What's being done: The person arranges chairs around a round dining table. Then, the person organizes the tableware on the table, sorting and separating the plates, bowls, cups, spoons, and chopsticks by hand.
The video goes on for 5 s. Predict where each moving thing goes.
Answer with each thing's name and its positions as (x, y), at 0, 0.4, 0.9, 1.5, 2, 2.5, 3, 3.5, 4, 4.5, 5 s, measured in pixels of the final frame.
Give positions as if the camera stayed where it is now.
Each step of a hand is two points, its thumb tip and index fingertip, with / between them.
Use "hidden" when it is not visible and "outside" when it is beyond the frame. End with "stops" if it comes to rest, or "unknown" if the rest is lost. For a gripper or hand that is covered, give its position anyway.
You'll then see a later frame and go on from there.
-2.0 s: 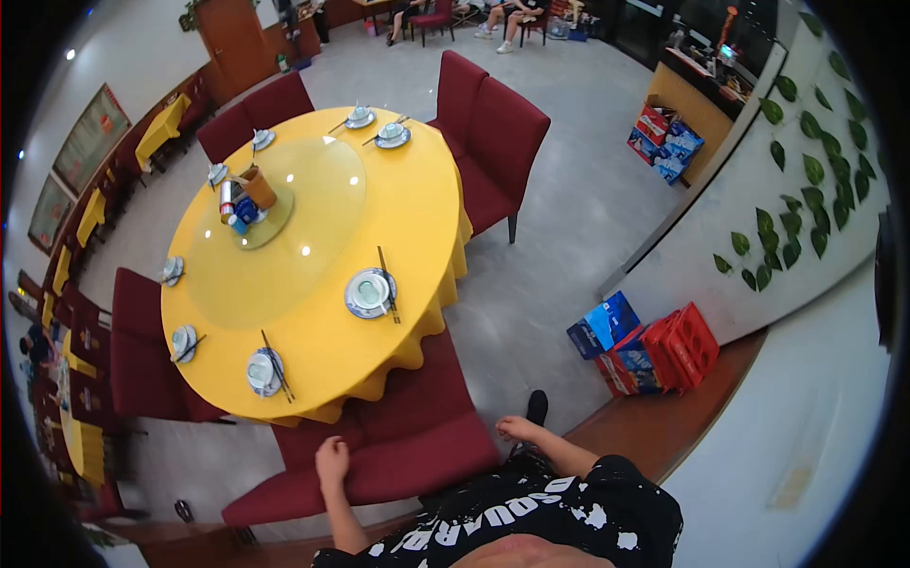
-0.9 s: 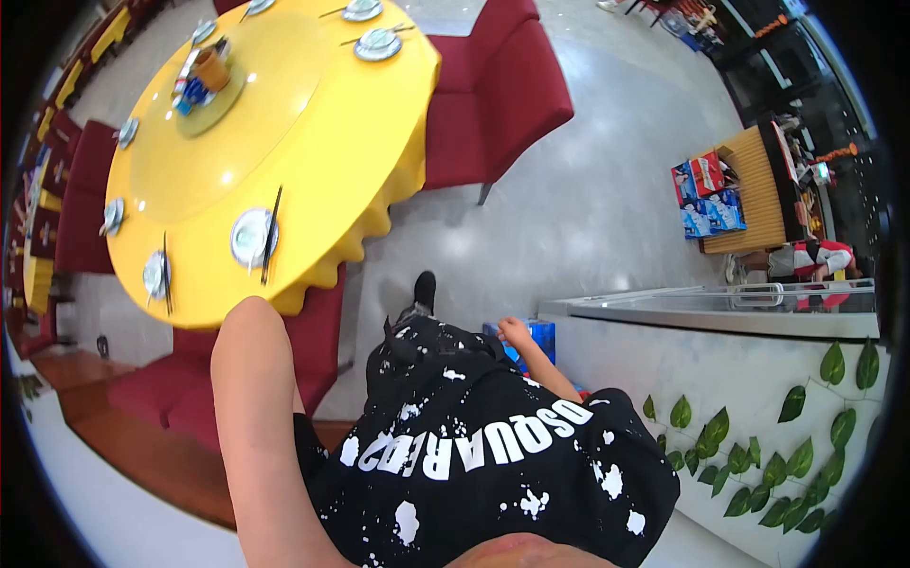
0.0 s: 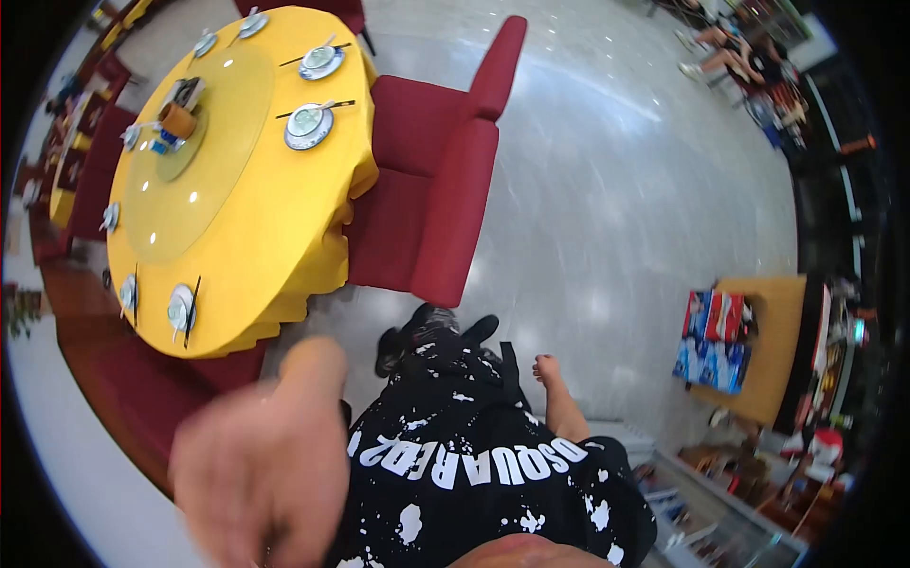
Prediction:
blue-and-white tableware set with chopsticks: (321, 61) (321, 61) (321, 61) (321, 61) (321, 61) (321, 61) (319, 63) (301, 58) (253, 80) stops
left hand: (296, 519)/(262, 517) (470, 193)/(468, 189) (519, 43)/(501, 36) (496, 16)/(486, 18) (474, 21)/(468, 23) (396, 40)/(393, 46) (321, 78)/(319, 84) (302, 70)/(299, 77) (247, 92)/(245, 98) (243, 97)/(242, 104) (253, 79)/(254, 88)
right hand: (534, 356)/(534, 356) (588, 252)/(585, 256) (609, 171)/(608, 177) (548, 34)/(548, 39) (454, 10)/(454, 14) (370, 13)/(371, 19) (316, 44)/(314, 53) (296, 43)/(294, 49) (252, 65)/(252, 70) stops

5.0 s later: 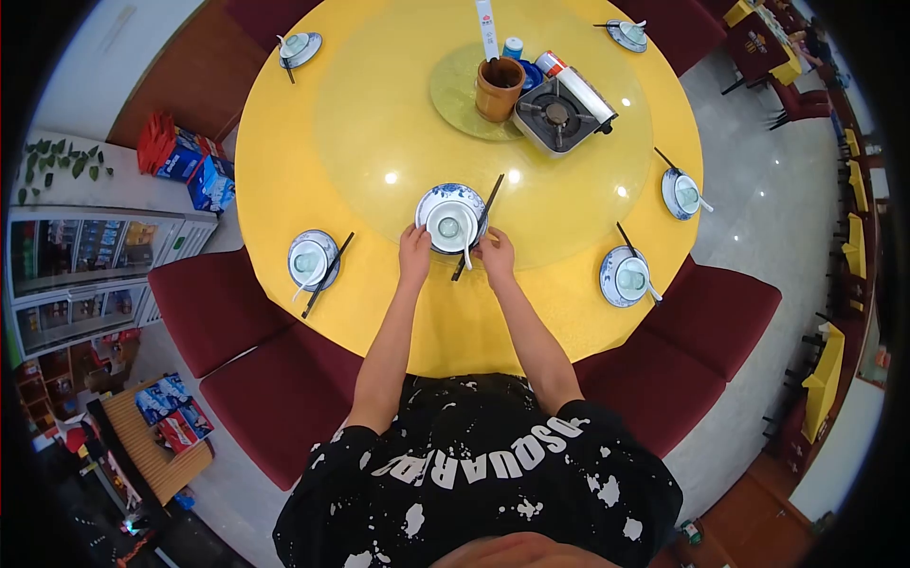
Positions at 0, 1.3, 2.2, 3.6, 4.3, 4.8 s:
blue-and-white tableware set with chopsticks: (313, 260) (313, 260) (314, 260) (376, 172) stops
left hand: (425, 233)/(423, 226) (344, 319)/(345, 311) (290, 268)/(290, 262) (344, 196)/(342, 187) (380, 360)/(384, 351) (422, 408)/(420, 393)
right hand: (482, 236)/(485, 230) (443, 295)/(439, 292) (332, 271)/(333, 274) (398, 214)/(406, 203) (442, 369)/(446, 362) (512, 462)/(511, 460)

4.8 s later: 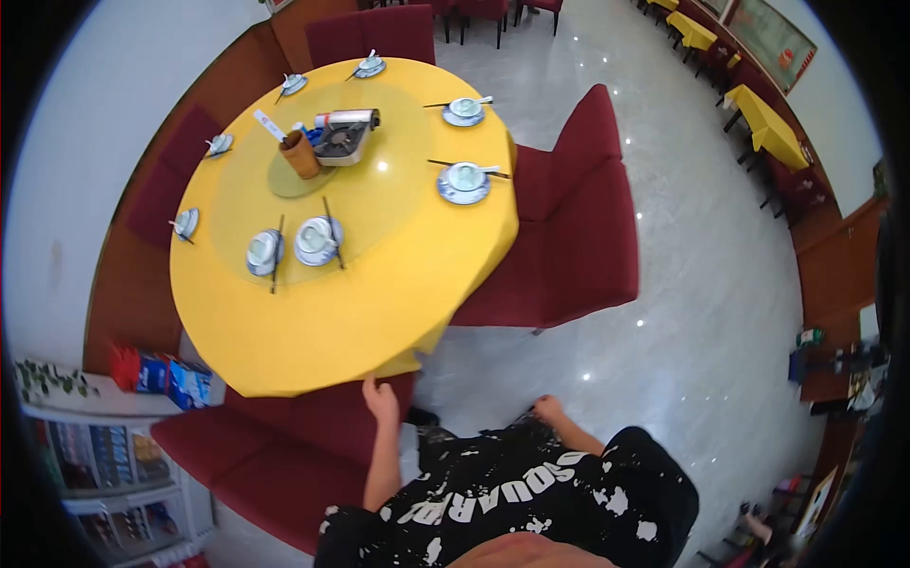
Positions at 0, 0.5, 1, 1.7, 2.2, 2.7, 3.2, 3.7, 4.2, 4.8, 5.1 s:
blue-and-white tableware set with chopsticks: (464, 111) (464, 111) (464, 111) (464, 111) (464, 111) (464, 111) (464, 111) (460, 113) (456, 105) (404, 113) (396, 112)
left hand: (386, 382)/(377, 371) (556, 309)/(556, 303) (631, 163)/(615, 150) (603, 87)/(592, 90) (581, 94)/(577, 98) (540, 89)/(537, 95) (494, 70)/(491, 76) (469, 126)/(467, 133) (462, 117)/(458, 122) (410, 125)/(406, 131) (405, 120)/(402, 129)
right hand: (537, 398)/(537, 398) (634, 346)/(629, 348) (679, 272)/(675, 277) (617, 110)/(616, 114) (529, 91)/(530, 96) (422, 88)/(420, 95) (407, 97)/(406, 100) (437, 92)/(439, 96) (453, 94)/(453, 98) (400, 98)/(399, 102) (394, 97)/(392, 101)

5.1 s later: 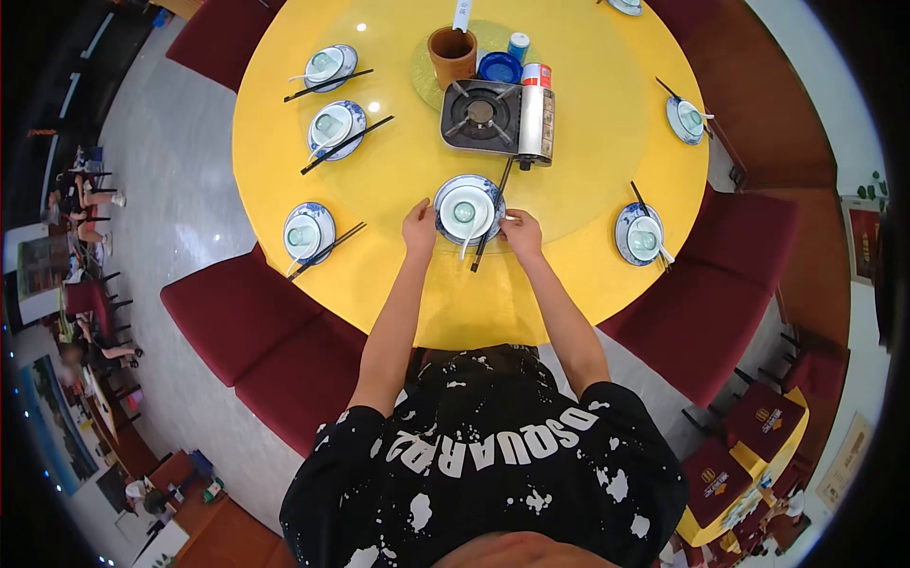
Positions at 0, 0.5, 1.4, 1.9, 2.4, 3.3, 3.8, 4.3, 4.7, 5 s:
blue-and-white tableware set with chopsticks: (309, 233) (309, 233) (343, 230) (385, 191) (393, 182) stops
blue-and-white tableware set with chopsticks: (640, 234) (640, 234) (640, 234) (640, 234) (640, 234) (640, 234) (644, 244) (620, 218) (581, 182) (581, 183)
left hand: (430, 210)/(427, 202) (274, 253)/(271, 247) (314, 235)/(316, 223) (356, 196)/(357, 184) (348, 238)/(349, 230) (618, 257)/(608, 247) (623, 253)/(618, 249) (600, 228)/(594, 223) (559, 193)/(554, 190) (558, 198)/(550, 193)
right hand: (504, 221)/(505, 215) (368, 277)/(368, 273) (368, 246)/(366, 252) (414, 205)/(415, 208) (436, 284)/(429, 286) (685, 248)/(684, 242) (668, 243)/(666, 235) (647, 219)/(645, 210) (610, 182)/(609, 175) (620, 188)/(619, 182)

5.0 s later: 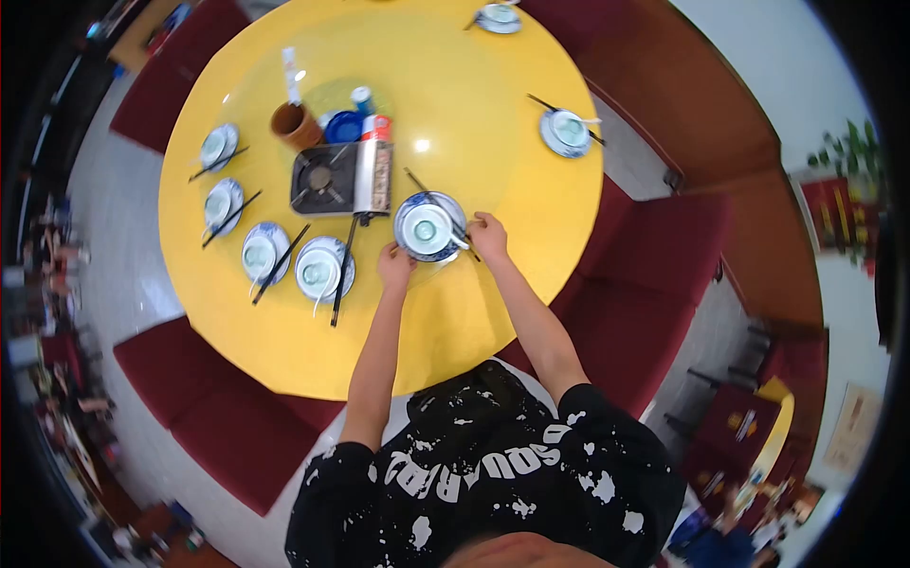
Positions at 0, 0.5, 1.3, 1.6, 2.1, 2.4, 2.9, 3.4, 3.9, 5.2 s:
blue-and-white tableware set with chopsticks: (564, 132) (564, 132) (564, 132) (564, 132) (564, 132) (564, 132) (564, 132) (566, 132) (552, 123) (479, 120)
left hand: (405, 247)/(400, 242) (544, 353)/(550, 350) (699, 348)/(703, 323) (727, 278)/(726, 255) (739, 209)/(727, 201) (734, 200)/(728, 199) (705, 203)/(699, 205) (569, 158)/(563, 161) (561, 153)/(557, 157) (544, 128)/(534, 135)
right hand: (474, 224)/(476, 217) (576, 396)/(570, 392) (697, 384)/(691, 380) (697, 352)/(690, 355) (715, 265)/(713, 268) (694, 131)/(690, 132) (622, 119)/(615, 122) (573, 113)/(571, 115) (556, 98)/(559, 103) (529, 52)/(525, 58)

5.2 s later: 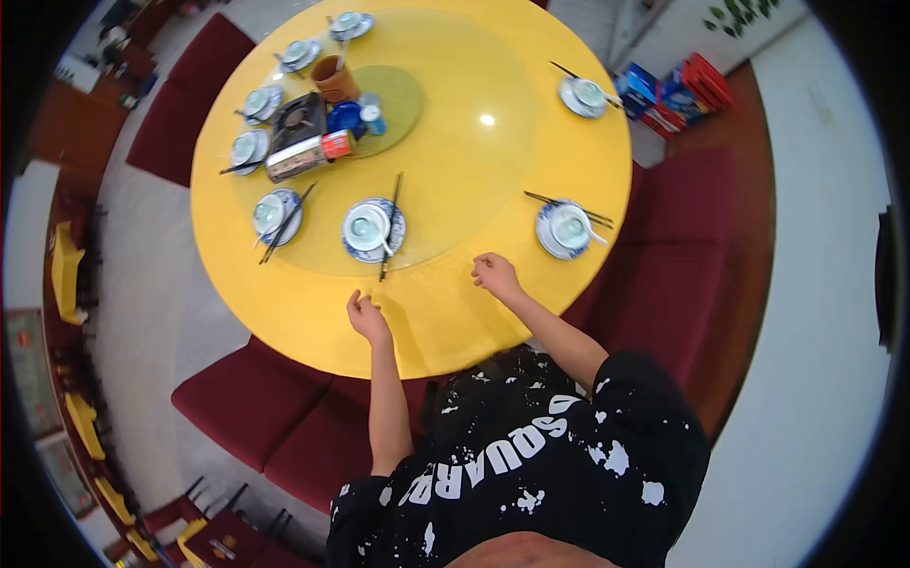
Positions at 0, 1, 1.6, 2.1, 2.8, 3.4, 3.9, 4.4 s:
blue-and-white tableware set with chopsticks: (563, 229) (563, 229) (563, 229) (563, 229) (563, 229) (566, 228) (513, 170) (498, 165)
left hand: (368, 295)/(364, 287) (541, 298)/(532, 295) (607, 368)/(592, 357) (646, 366)/(640, 362) (561, 266)/(547, 266) (557, 256)/(549, 254) (505, 195)/(498, 194) (486, 189)/(475, 191)
right hand: (477, 263)/(476, 262) (630, 272)/(625, 268) (700, 333)/(699, 328) (695, 336)/(691, 333) (592, 200)/(584, 196) (581, 202)/(573, 198) (530, 144)/(521, 144) (514, 137)/(508, 138)

